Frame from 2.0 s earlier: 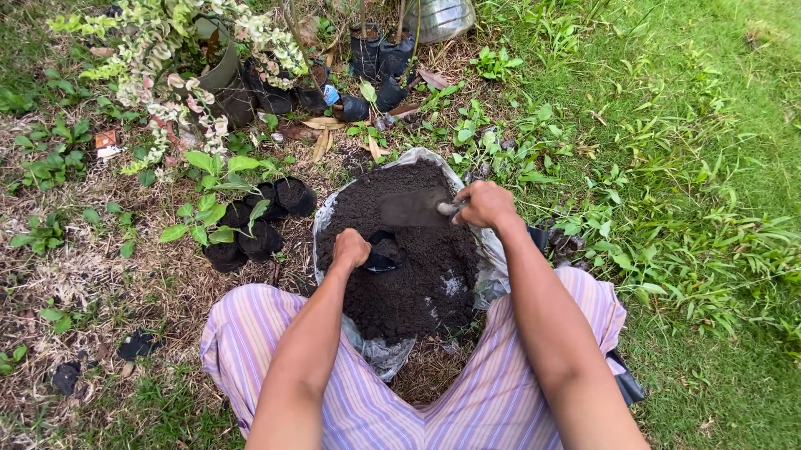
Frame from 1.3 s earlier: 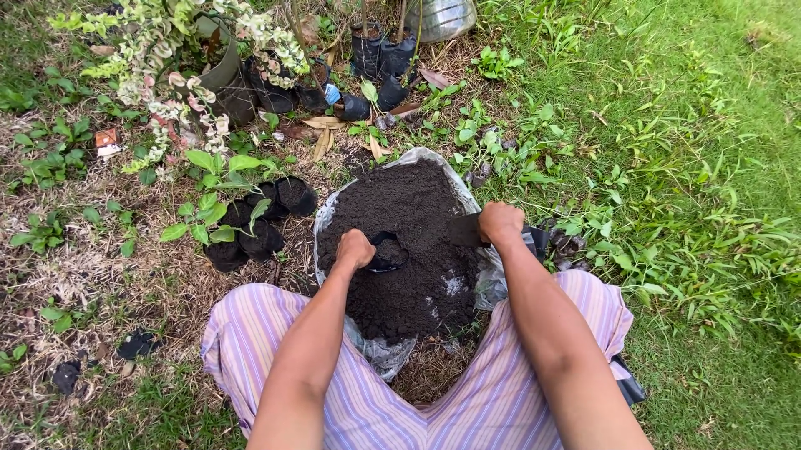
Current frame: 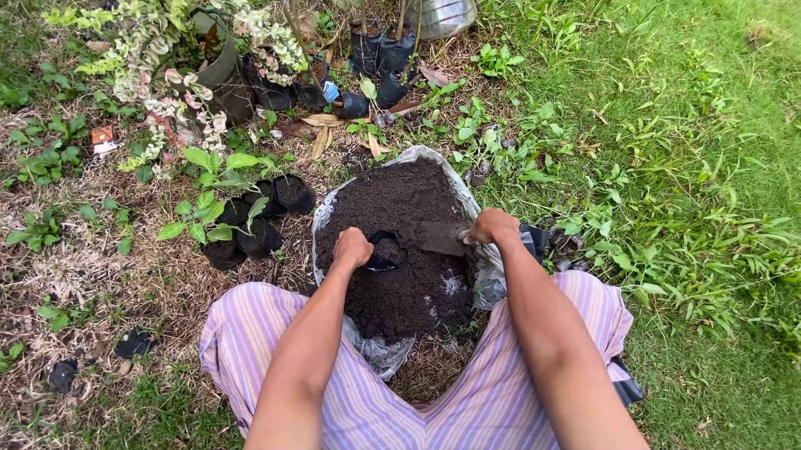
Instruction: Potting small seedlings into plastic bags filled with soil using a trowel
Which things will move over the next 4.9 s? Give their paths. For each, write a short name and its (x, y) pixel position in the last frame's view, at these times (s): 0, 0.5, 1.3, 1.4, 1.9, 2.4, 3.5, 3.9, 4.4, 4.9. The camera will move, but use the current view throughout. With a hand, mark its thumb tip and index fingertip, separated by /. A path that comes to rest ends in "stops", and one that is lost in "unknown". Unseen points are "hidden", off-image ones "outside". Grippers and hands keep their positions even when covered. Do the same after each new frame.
metal trowel: (441, 238) (436, 233) (444, 235) (445, 230) (430, 221) (413, 227) (407, 229) (422, 211) (461, 212) (461, 229)
right hand: (464, 242)/(487, 227) (457, 242)/(477, 226) (469, 244)/(480, 235) (471, 241)/(485, 235) (466, 233)/(468, 215) (448, 240)/(447, 219) (453, 227)/(441, 217) (458, 228)/(462, 208) (481, 213)/(487, 214) (484, 230)/(489, 223)

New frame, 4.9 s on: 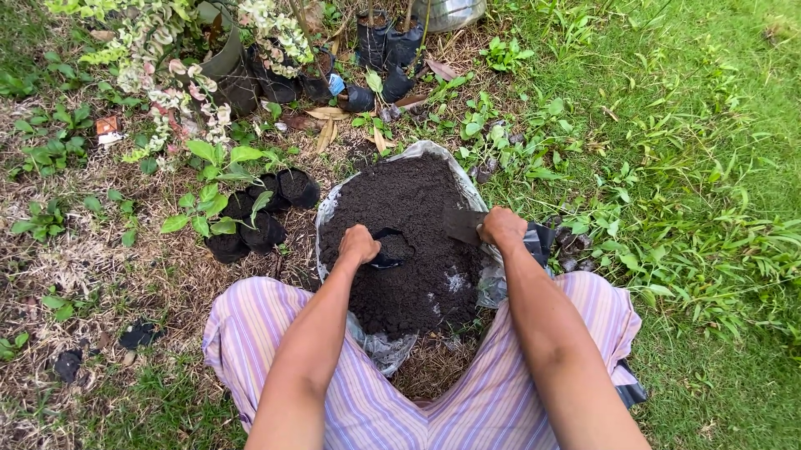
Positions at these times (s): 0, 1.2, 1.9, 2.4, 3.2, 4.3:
metal trowel: (468, 226) (452, 242) (446, 222) (421, 232) (416, 219) (415, 222)
right hand: (491, 227)/(496, 220) (476, 249)/(478, 237) (479, 231)/(482, 224) (459, 241)/(456, 224) (468, 222)/(452, 210) (459, 230)/(449, 215)

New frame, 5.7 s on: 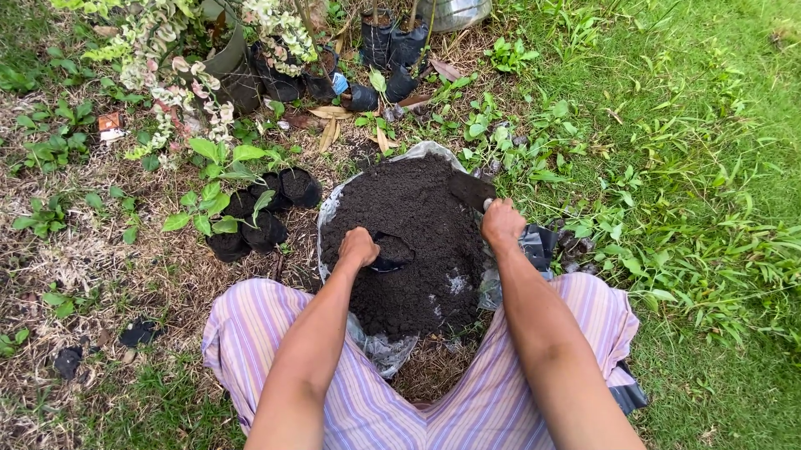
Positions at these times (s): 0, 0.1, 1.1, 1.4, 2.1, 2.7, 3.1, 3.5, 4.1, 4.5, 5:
metal trowel: (474, 193) (476, 193) (461, 222) (454, 233) (453, 233) (451, 227) (436, 229) (423, 236) (415, 229) (416, 221) (412, 221)
right hand: (495, 211)/(498, 209) (495, 210)/(498, 209) (476, 244)/(480, 237) (477, 252)/(479, 242) (466, 235)/(488, 230) (468, 231)/(487, 228) (460, 233)/(472, 229) (452, 241)/(459, 227) (450, 239)/(447, 220) stops

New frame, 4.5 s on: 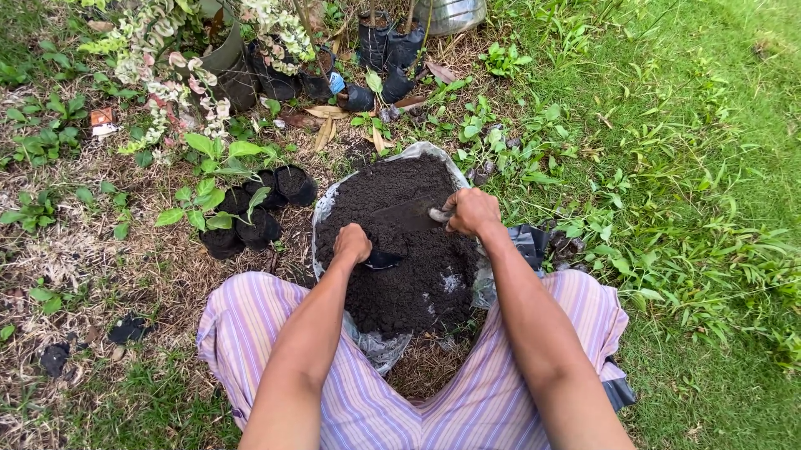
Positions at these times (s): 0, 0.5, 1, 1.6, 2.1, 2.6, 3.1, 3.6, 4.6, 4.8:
metal trowel: (412, 216) (408, 216) (407, 225) (408, 225) (409, 224) (410, 219) (433, 203) (444, 220) (437, 220) (437, 220)
right hand: (449, 229)/(445, 210) (446, 231)/(441, 211) (445, 236)/(442, 217) (446, 237)/(444, 217) (449, 234)/(446, 215) (449, 231)/(445, 211) (457, 220)/(466, 203) (461, 239)/(464, 240) (415, 245)/(431, 237) (398, 243)/(411, 242)

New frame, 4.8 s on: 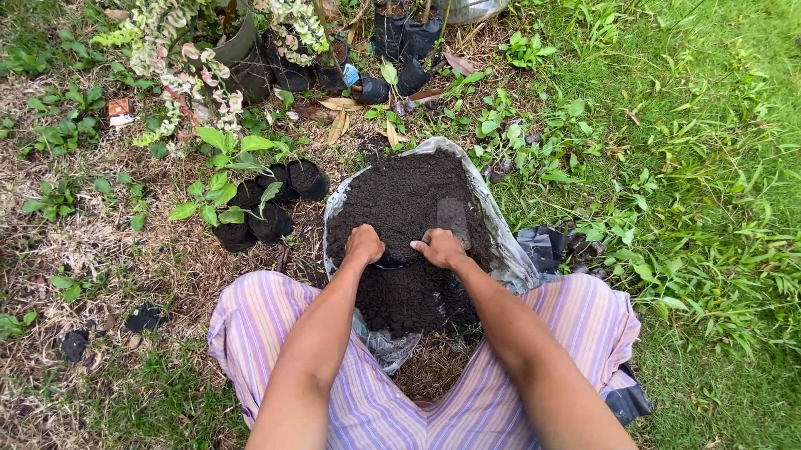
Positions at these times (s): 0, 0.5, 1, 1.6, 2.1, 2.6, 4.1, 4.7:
metal trowel: (453, 222) (453, 222) (453, 222) (453, 222) (453, 222) (452, 226) (458, 236) (451, 249)
left hand: (380, 245)/(372, 243) (371, 245)/(371, 244) (372, 245)/(366, 240) (368, 250)/(364, 247) (365, 246)/(366, 242) (367, 250)/(367, 246) (387, 260)/(369, 247) (390, 250)/(369, 245)
right hand: (413, 246)/(425, 245) (416, 243)/(420, 244) (416, 243)/(421, 243) (421, 244)/(426, 244) (416, 243)/(424, 240) (440, 246)/(457, 241) (480, 245)/(491, 241) (466, 255)/(479, 260)

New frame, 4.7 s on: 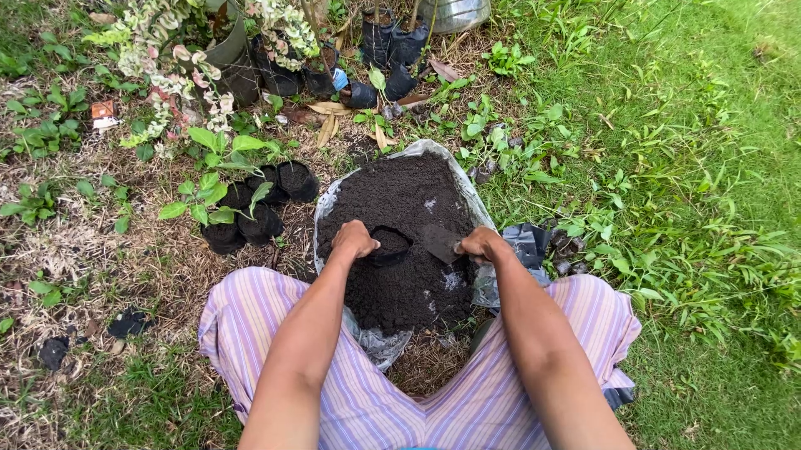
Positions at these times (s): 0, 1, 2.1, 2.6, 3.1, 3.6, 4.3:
metal trowel: (443, 244) (447, 228) (417, 224) (412, 220) (413, 224) (446, 199) (434, 227)
left hand: (383, 246)/(362, 241) (370, 247)/(360, 242) (357, 244)/(356, 245) (358, 243)/(355, 243) (353, 245)/(355, 244) (368, 241)/(357, 238) (368, 242)/(357, 240)
right hand: (458, 250)/(470, 255) (468, 229)/(477, 239) (457, 240)/(456, 221) (461, 239)/(455, 217) (457, 240)/(456, 224) (467, 222)/(475, 206) (463, 248)/(462, 232)

